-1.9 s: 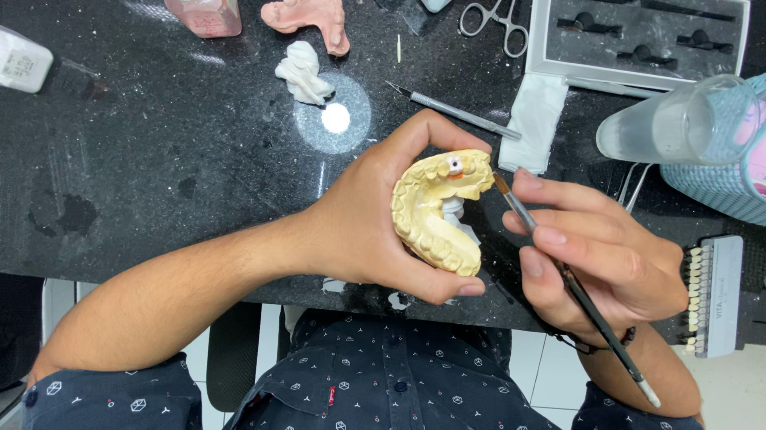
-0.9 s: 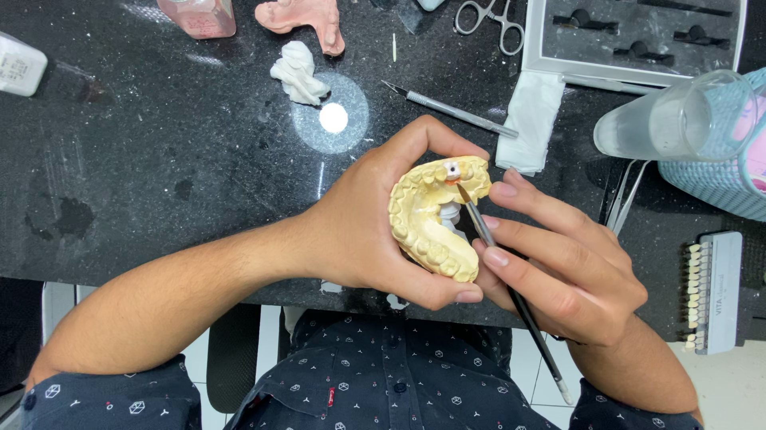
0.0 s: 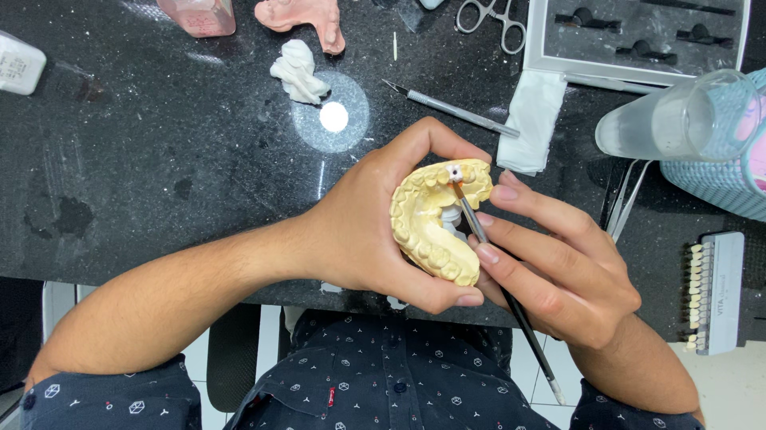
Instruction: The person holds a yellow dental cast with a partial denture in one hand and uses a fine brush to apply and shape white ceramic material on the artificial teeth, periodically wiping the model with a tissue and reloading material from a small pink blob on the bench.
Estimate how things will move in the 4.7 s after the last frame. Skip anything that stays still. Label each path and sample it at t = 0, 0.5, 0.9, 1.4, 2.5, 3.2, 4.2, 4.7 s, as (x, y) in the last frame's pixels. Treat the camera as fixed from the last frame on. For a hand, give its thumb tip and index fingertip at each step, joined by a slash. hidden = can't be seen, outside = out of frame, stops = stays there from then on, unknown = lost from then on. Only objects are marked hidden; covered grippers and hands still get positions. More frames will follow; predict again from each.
yellow dental cast: (424, 219) (424, 224) (425, 223) (426, 222) (443, 228) (444, 229) (444, 227) (421, 196)
fine black-handled brush: (509, 291) (531, 310) (519, 301) (516, 298) (606, 308) (609, 309) (605, 306) (731, 231)
crumpled white tissue: (452, 219) (453, 224) (453, 223) (453, 222) (412, 142) (411, 143) (412, 143) (443, 194)
left hand: (465, 298)/(469, 177) (466, 305)/(472, 181) (465, 303)/(473, 181) (467, 301)/(471, 180) (451, 250)/(485, 162) (452, 248)/(484, 161) (452, 252)/(483, 161) (458, 260)/(468, 136)
right hand: (460, 253)/(484, 238) (474, 248)/(519, 246) (463, 246)/(504, 243) (464, 246)/(504, 243) (529, 258)/(560, 255) (525, 247)/(557, 249) (524, 245)/(553, 241) (683, 212)/(691, 207)

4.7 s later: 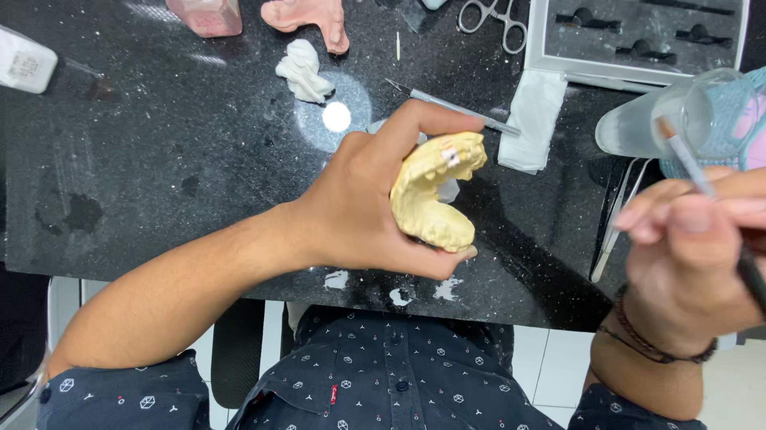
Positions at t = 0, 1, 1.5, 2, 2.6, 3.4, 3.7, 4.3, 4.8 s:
yellow dental cast: (425, 191) (349, 75) (354, 67) (362, 80) (417, 219) (343, 67) (343, 34) (375, 89) (420, 183)
fine black-handled brush: (724, 225) outside (615, 224) (704, 280) (659, 271) (667, 270) (666, 263) (603, 282) (539, 319)
crumpled white tissue: (446, 189) (418, 132) (415, 140) (402, 152) (399, 135) (430, 144) (428, 67) (436, 122) (466, 184)
left hand: (461, 254)/(471, 132) (408, 172)/(375, 29) (387, 174)/(390, 34) (342, 159)/(406, 93) (395, 302)/(429, 206) (223, 42)/(388, 77) (227, 33)/(372, 24) (291, 12)/(426, 79) (363, 143)/(448, 170)
right hand: (678, 207)/(686, 202) (764, 213)/outside (578, 195)/(577, 192) (619, 234)/(624, 214) (557, 229)/(581, 224) (587, 209)/(613, 209) (578, 193)/(604, 203) (509, 230)/(535, 217) (456, 263)/(482, 250)

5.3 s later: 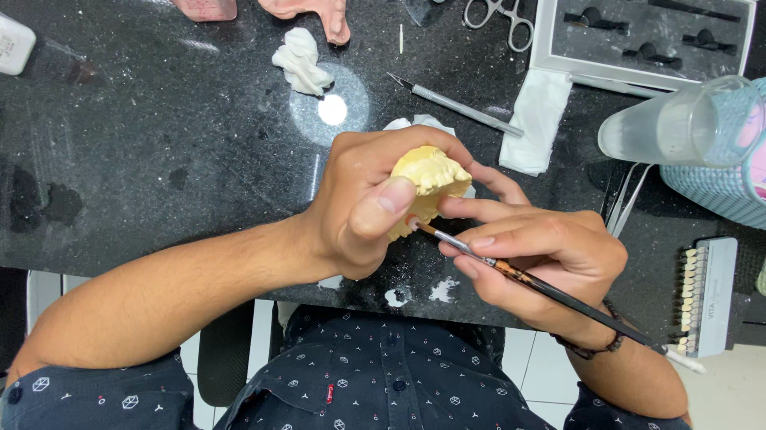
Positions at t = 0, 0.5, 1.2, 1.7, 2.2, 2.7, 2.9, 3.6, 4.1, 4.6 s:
fine black-handled brush: (560, 296) (574, 311) (572, 316) (571, 316) (545, 319) (534, 316) (534, 318) (567, 302) stops
crumpled white tissue: (424, 127) (423, 127) (425, 127) (428, 127) (465, 214) (458, 215) (459, 218) (460, 193) (415, 128) (411, 128)
left hand: (411, 174)/(453, 167) (427, 198)/(446, 166) (429, 206)/(445, 163) (430, 205)/(449, 166) (376, 117)/(454, 163) (374, 117)/(449, 163) (375, 119)/(449, 166) (391, 159)/(440, 162) (406, 178)/(442, 162) (421, 204)/(442, 157)
right hand: (462, 259)/(475, 239) (459, 248)/(483, 245) (454, 245)/(479, 246) (460, 247)/(483, 245) (465, 250)/(489, 240) (448, 248)/(477, 236) (447, 248)/(476, 235) (468, 246)/(485, 237) (464, 238)/(486, 240) (459, 233)/(485, 236)

